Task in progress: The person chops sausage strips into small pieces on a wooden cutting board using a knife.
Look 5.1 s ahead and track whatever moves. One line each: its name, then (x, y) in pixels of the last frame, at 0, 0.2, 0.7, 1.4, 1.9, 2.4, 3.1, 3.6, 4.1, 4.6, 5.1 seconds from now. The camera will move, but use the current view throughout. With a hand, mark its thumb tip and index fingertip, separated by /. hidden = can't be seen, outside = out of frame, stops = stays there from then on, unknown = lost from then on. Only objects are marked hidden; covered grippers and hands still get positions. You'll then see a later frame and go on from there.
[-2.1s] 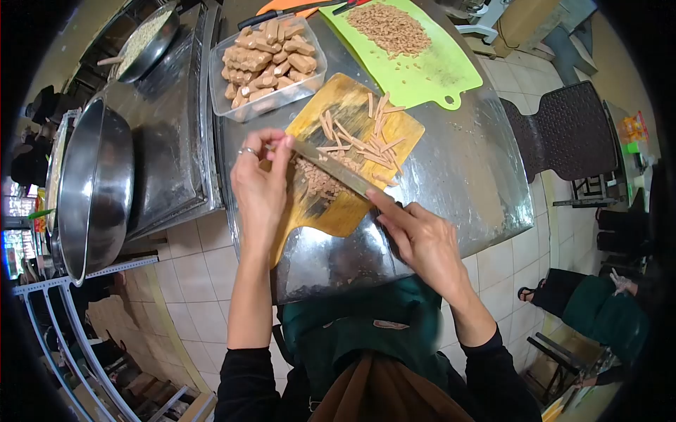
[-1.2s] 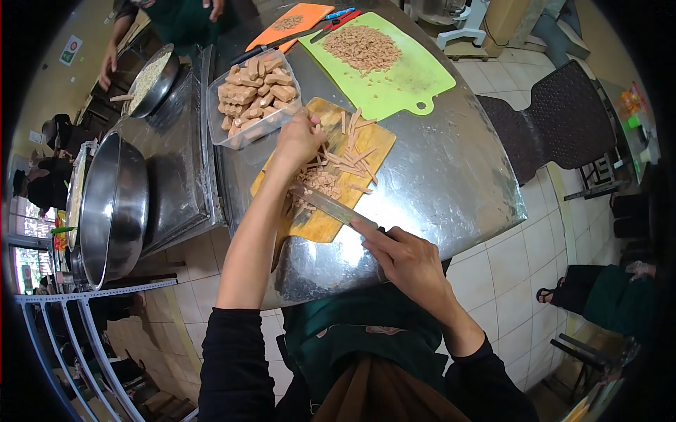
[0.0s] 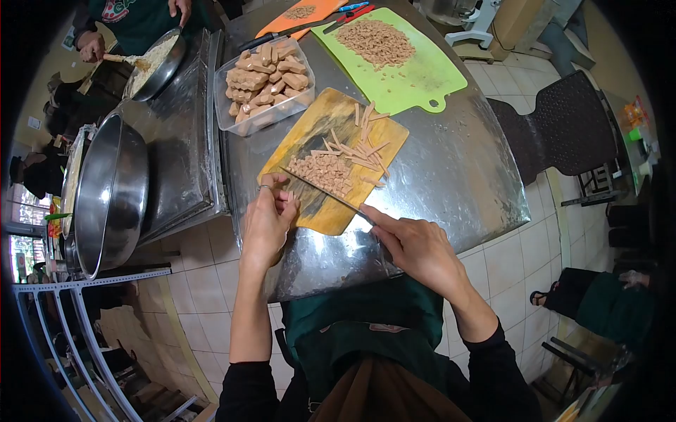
kitchen knife with black handle: (343, 203) (348, 208) (352, 210) (348, 209) (336, 215) (336, 199) (336, 197) (324, 206) (335, 198) (327, 203) (328, 201)
bunch of sausage strips: (362, 156) (362, 156) (368, 149) (367, 140) (285, 134) (287, 199) stops
left hand: (293, 200)/(282, 182) (297, 176)/(292, 163) (359, 164)/(374, 148) (368, 145)/(368, 135) (288, 143)/(283, 135) (289, 202)/(279, 194) (276, 204)/(275, 193) (290, 205)/(283, 194) (275, 206)/(275, 197) (292, 204)/(280, 194) (280, 201)/(277, 191)
right hand: (378, 233)/(369, 205) (378, 237)/(368, 209) (378, 243)/(370, 214) (374, 241)/(365, 212) (366, 245)/(354, 215) (372, 228)/(363, 203) (374, 228)/(364, 205) (367, 236)/(355, 215) (373, 230)/(363, 207) stops

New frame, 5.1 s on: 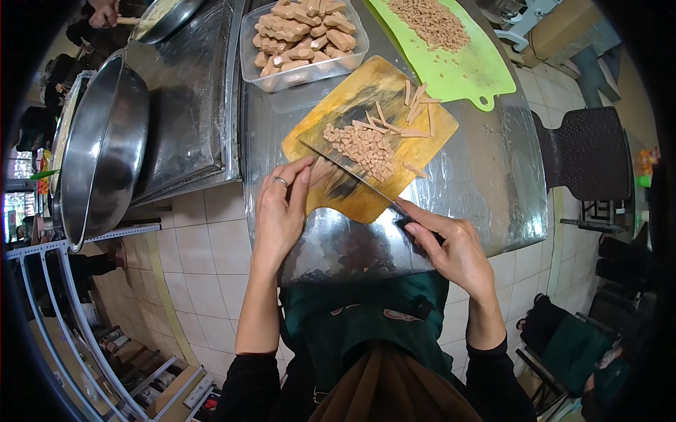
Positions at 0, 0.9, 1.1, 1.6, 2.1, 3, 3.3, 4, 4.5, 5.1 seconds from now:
left hand: (309, 176)/(305, 162) (331, 187)/(317, 161) (322, 183)/(316, 164) (328, 177)/(320, 164) (334, 188)/(316, 164) (299, 186)/(297, 175) (301, 184)/(298, 170) (328, 184)/(322, 170) (331, 182)/(326, 169) (337, 184)/(329, 166)
right hand: (411, 229)/(401, 203) (411, 231)/(400, 205) (412, 231)/(403, 204) (400, 239)/(393, 205) (409, 235)/(400, 202) (410, 233)/(399, 200) (409, 232)/(398, 200) (408, 234)/(398, 202) (407, 234)/(397, 201) (411, 230)/(402, 200)

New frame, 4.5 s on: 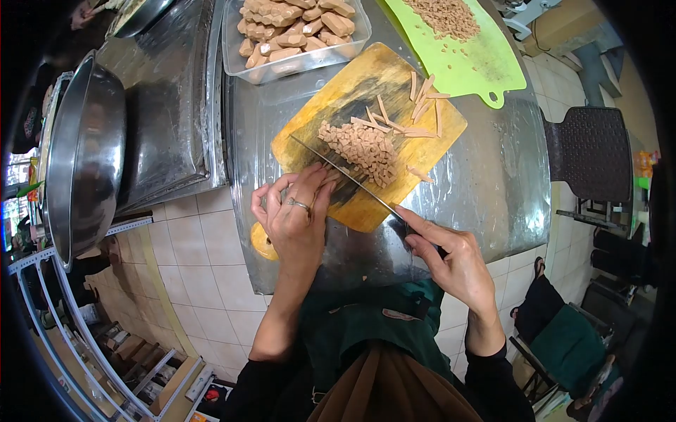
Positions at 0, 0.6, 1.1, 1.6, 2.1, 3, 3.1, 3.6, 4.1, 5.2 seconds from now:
kitchen knife with black handle: (363, 188) (372, 184) (372, 186) (362, 201) (360, 202) (368, 197) (356, 200) (352, 200) (351, 194) (343, 187)
right hand: (410, 245)/(400, 211) (414, 241)/(405, 209) (416, 242)/(406, 211) (411, 264)/(403, 223) (410, 270)/(399, 226) (405, 254)/(398, 209) (403, 262)/(394, 217) (397, 259)/(385, 214) (400, 257)/(389, 211) (387, 244)/(376, 200)

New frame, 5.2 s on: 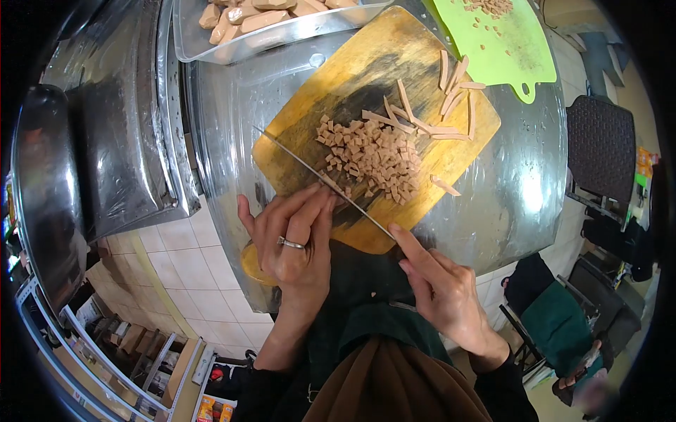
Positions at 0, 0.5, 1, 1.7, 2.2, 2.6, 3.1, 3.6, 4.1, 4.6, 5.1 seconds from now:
kitchen knife with black handle: (351, 202) (350, 205) (353, 195) (342, 197) (370, 183) (370, 199) (354, 204) (356, 209) (354, 220) (355, 204) (349, 217)
left hand: (325, 205)/(325, 193) (324, 203)/(323, 194) (329, 202)/(323, 192) (326, 203)/(323, 192) (328, 203)/(325, 192) (334, 213)/(316, 189) (322, 216)/(311, 190) stops
right hand: (403, 268)/(394, 224) (400, 270)/(392, 228) (402, 260)/(395, 218) (402, 261)/(387, 221) (419, 251)/(410, 211) (414, 261)/(410, 222) (403, 267)/(395, 227) (410, 279)/(405, 239) (407, 289)/(400, 249) (399, 264)/(388, 219) (404, 289)/(397, 248)

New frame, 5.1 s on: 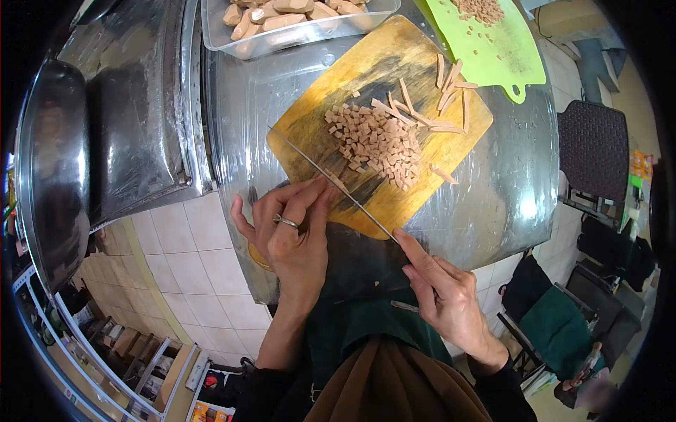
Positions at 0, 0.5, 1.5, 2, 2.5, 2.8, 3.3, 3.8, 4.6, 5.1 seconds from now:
kitchen knife with black handle: (355, 202) (345, 186) (345, 197) (354, 196) (355, 211) (343, 200) (347, 200) (346, 212) (358, 199) (362, 214)
bunch of sausage strips: (327, 193) (325, 186) (321, 189) (321, 187) (319, 190) (317, 190) (316, 189) (314, 192) (313, 198) (315, 199)
left hand: (326, 197)/(321, 179) (325, 197)/(322, 179) (320, 198)/(320, 186) (319, 197)/(317, 191) (315, 200)/(319, 192) (316, 201)/(318, 194) (317, 201)/(314, 193) (312, 202)/(310, 197) (308, 204)/(304, 198) (301, 211)/(298, 198)
right hand: (408, 273)/(401, 228) (392, 250)/(381, 205) (389, 261)/(380, 219) (401, 266)/(394, 222) (398, 277)/(392, 235) (388, 262)/(378, 222) (394, 267)/(389, 223) (388, 276)/(384, 236) (401, 264)/(395, 225) (405, 278)/(398, 241)

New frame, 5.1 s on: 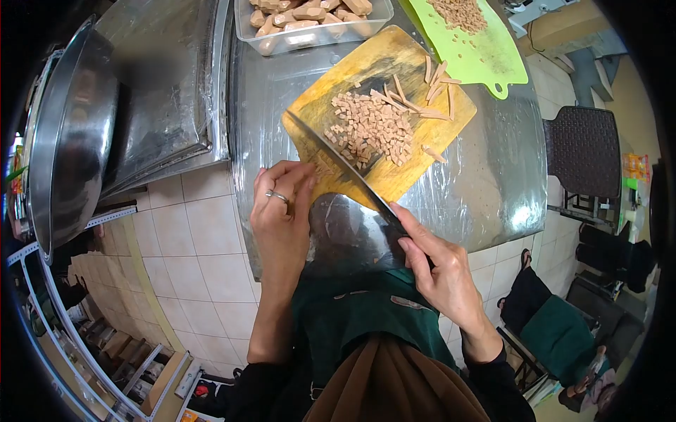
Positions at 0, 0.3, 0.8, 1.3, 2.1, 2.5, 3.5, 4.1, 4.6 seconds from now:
kitchen knife with black handle: (361, 181) (358, 190) (377, 185) (385, 186) (378, 194) (376, 197) (391, 183) (375, 199) (374, 201)
left hand: (307, 180)/(306, 168) (314, 178)/(309, 168) (318, 175)/(312, 164) (316, 170)/(312, 158) (331, 169)/(325, 159) (329, 170)/(324, 159) (328, 163)/(322, 152) (298, 163)/(296, 158) (298, 175)/(296, 167)
right hand: (403, 246)/(394, 204) (403, 255)/(396, 213) (417, 251)/(410, 212) (422, 252)/(418, 215) (416, 259)/(412, 220) (415, 259)/(409, 222) (432, 250)/(425, 213) (423, 264)/(413, 229) (420, 262)/(410, 226)

